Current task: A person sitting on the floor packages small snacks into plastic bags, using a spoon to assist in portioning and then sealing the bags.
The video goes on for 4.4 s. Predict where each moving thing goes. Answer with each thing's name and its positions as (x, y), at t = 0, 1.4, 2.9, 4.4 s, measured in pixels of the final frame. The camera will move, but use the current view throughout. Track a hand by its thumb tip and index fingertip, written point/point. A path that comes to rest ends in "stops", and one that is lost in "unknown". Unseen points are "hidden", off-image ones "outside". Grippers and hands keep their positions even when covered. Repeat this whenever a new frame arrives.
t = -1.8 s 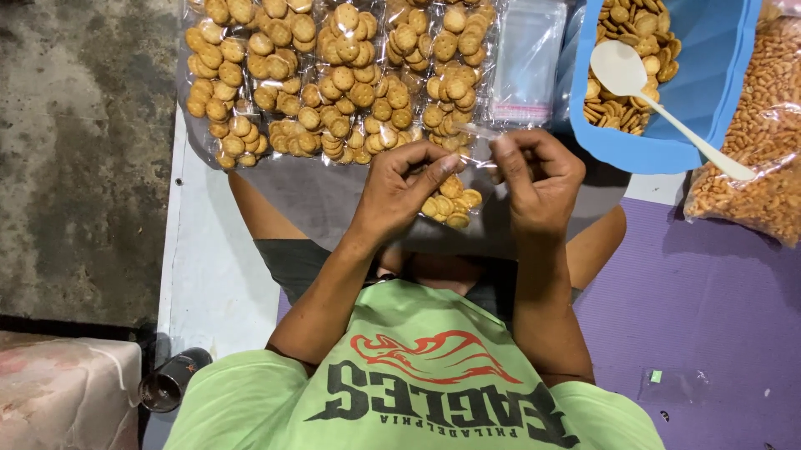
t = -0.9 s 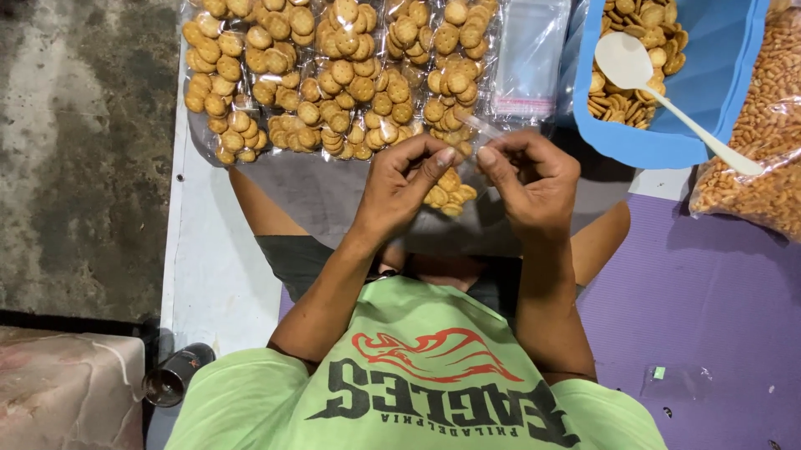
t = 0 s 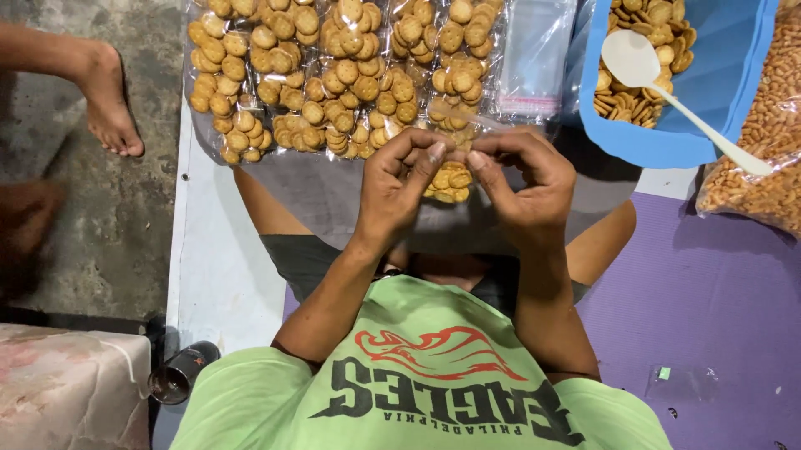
small clear bag filled with crackers: (449, 177) (463, 162) (460, 159) hidden
left hand: (441, 147)/(453, 141) (448, 143)/(458, 133) (451, 172)/(446, 138) (450, 273)/(465, 248)
right hand: (471, 154)/(478, 144) (492, 149)/(496, 141) (462, 170)/(494, 126) unknown

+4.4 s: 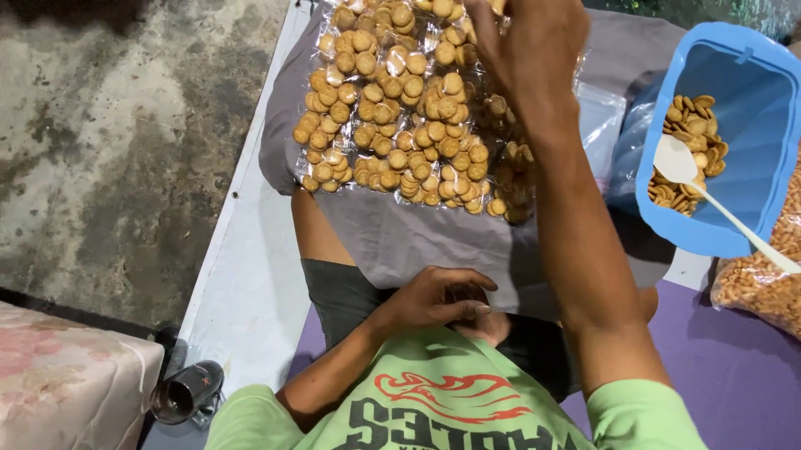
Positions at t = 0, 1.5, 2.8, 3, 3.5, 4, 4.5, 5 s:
single clear plastic bag: hidden hidden hidden hidden (552, 224) (504, 296) (476, 277) (470, 288)
left hand: (480, 311)/(494, 291) (635, 175)/(628, 182) (599, 182)/(601, 176) (604, 189)/(608, 180) (551, 212)/(549, 224) (511, 274)/(510, 281) (473, 256)/(471, 263) (478, 271)/(479, 272)

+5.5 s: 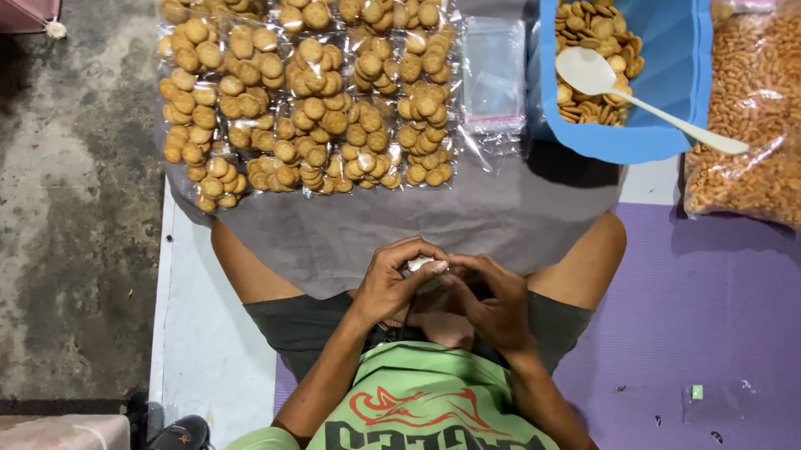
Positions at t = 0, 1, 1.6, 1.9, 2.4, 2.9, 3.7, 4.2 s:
single clear plastic bag: (428, 275) (446, 276) (442, 273) (443, 276) (442, 276) (442, 272) (443, 275) (472, 272)
stack of empty clear plastic bags: (493, 80) (493, 80) (491, 78) (487, 74) (494, 65) (491, 69) (491, 106) (494, 172)
left hand: (444, 267)/(448, 258) (435, 266)/(435, 267) (432, 265)/(434, 264) (433, 265)/(436, 263) (432, 266)/(435, 261) (433, 262)/(435, 259) (435, 266)/(438, 262) (451, 253)/(452, 251)
right hand: (442, 282)/(447, 260) (516, 160)/(526, 128) (516, 141)/(499, 125) (504, 140)/(496, 111) (498, 127)/(488, 108) (503, 132)/(490, 105) (500, 162)/(493, 156) (504, 225)/(490, 210)

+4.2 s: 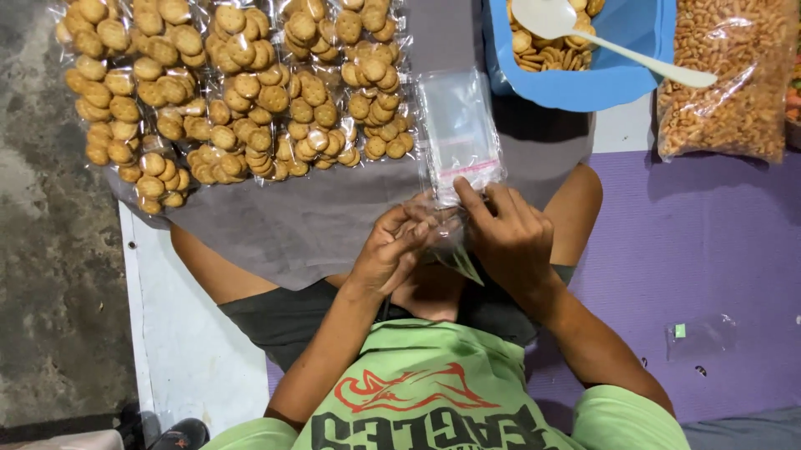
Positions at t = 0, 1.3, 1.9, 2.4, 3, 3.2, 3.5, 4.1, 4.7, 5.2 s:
single clear plastic bag: (448, 244) (497, 249) (447, 258) (440, 258) (443, 258) (455, 242) (475, 223) (450, 237) (424, 257) (415, 249)
stack of empty clear plastic bags: (459, 135) (480, 152) (522, 137) (506, 135) (486, 138) (475, 138) (495, 129) (518, 136) stops
white plastic spoon: (593, 40) (593, 40) (593, 40) (593, 40) (593, 40) (593, 40) (593, 40) (593, 40) outside (632, 4)
left hand: (425, 226)/(426, 224) (496, 231)/(497, 223) (433, 254)/(435, 252) (426, 254)/(428, 250) (430, 256)/(435, 252) (440, 241)/(441, 239) (469, 212)/(465, 211) (442, 228)/(441, 224) (411, 249)/(415, 241) (400, 241)/(405, 239)
right hand: (477, 192)/(460, 177) (513, 176)/(531, 153) (580, 133)/(580, 110) (579, 125)/(599, 120) (508, 152)/(510, 136) (485, 161)/(487, 130) (496, 168)/(495, 131) (632, 155)/(648, 148) outside (715, 28)/(696, 16)

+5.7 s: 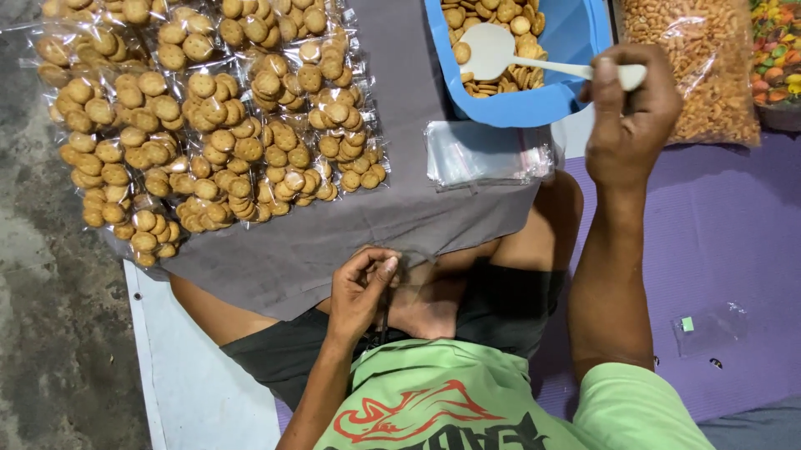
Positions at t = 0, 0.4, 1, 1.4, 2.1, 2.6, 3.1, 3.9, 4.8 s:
white plastic spoon: (536, 64) (545, 75) (549, 75) (571, 59) (533, 56) (537, 57) (557, 45) (551, 57) (570, 53)
spoonful of round crackers: hidden hidden hidden (484, 37) (471, 56) (455, 52) (461, 50) (469, 48) (482, 38)
right hand: (608, 64)/(598, 69) (630, 68)/(613, 76) (643, 70)/(628, 81) (661, 65)/(645, 72) (598, 59)/(582, 63) (631, 51)/(614, 58) (618, 60)/(603, 63) (624, 52)/(612, 59) (678, 55)/(671, 59)

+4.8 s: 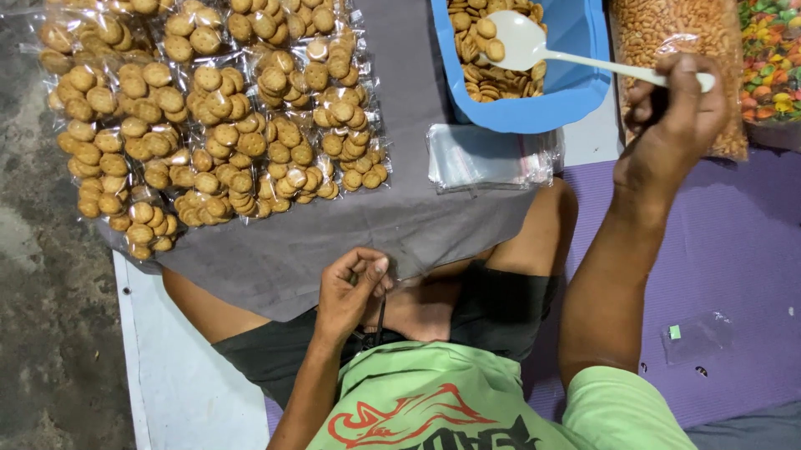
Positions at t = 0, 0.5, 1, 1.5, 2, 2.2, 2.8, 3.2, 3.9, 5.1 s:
single clear plastic bag: (398, 273) (394, 242) (398, 243) (382, 239) (373, 259) (392, 248) (386, 255) (392, 245) (397, 258) (397, 256)
white plastic spoon: (576, 59) (555, 151) (533, 190) (533, 186) (538, 182) (534, 181) (529, 186) (520, 187) (510, 192) (494, 208)
spoonful of round crackers: (489, 40) (466, 151) (444, 203) (447, 200) (457, 195) (456, 194) (451, 203) (442, 206) (431, 219) (402, 241)
left hand: (385, 267)/(388, 262) (376, 238)/(379, 233) (384, 244)/(387, 238) (376, 237)/(372, 235) (343, 234)/(374, 254) (383, 250)/(384, 242) (394, 255)/(386, 220) (394, 257)/(379, 219) (391, 263)/(390, 235) (385, 238)/(397, 224)
right hand: (680, 64)/(673, 68) (701, 142)/(674, 143) (657, 160)/(635, 171) (661, 157)/(637, 169) (662, 155)/(640, 165) (661, 153)/(636, 163) (650, 155)/(629, 165) (638, 149)/(618, 162) (615, 151)/(595, 162) (589, 196)/(578, 185)

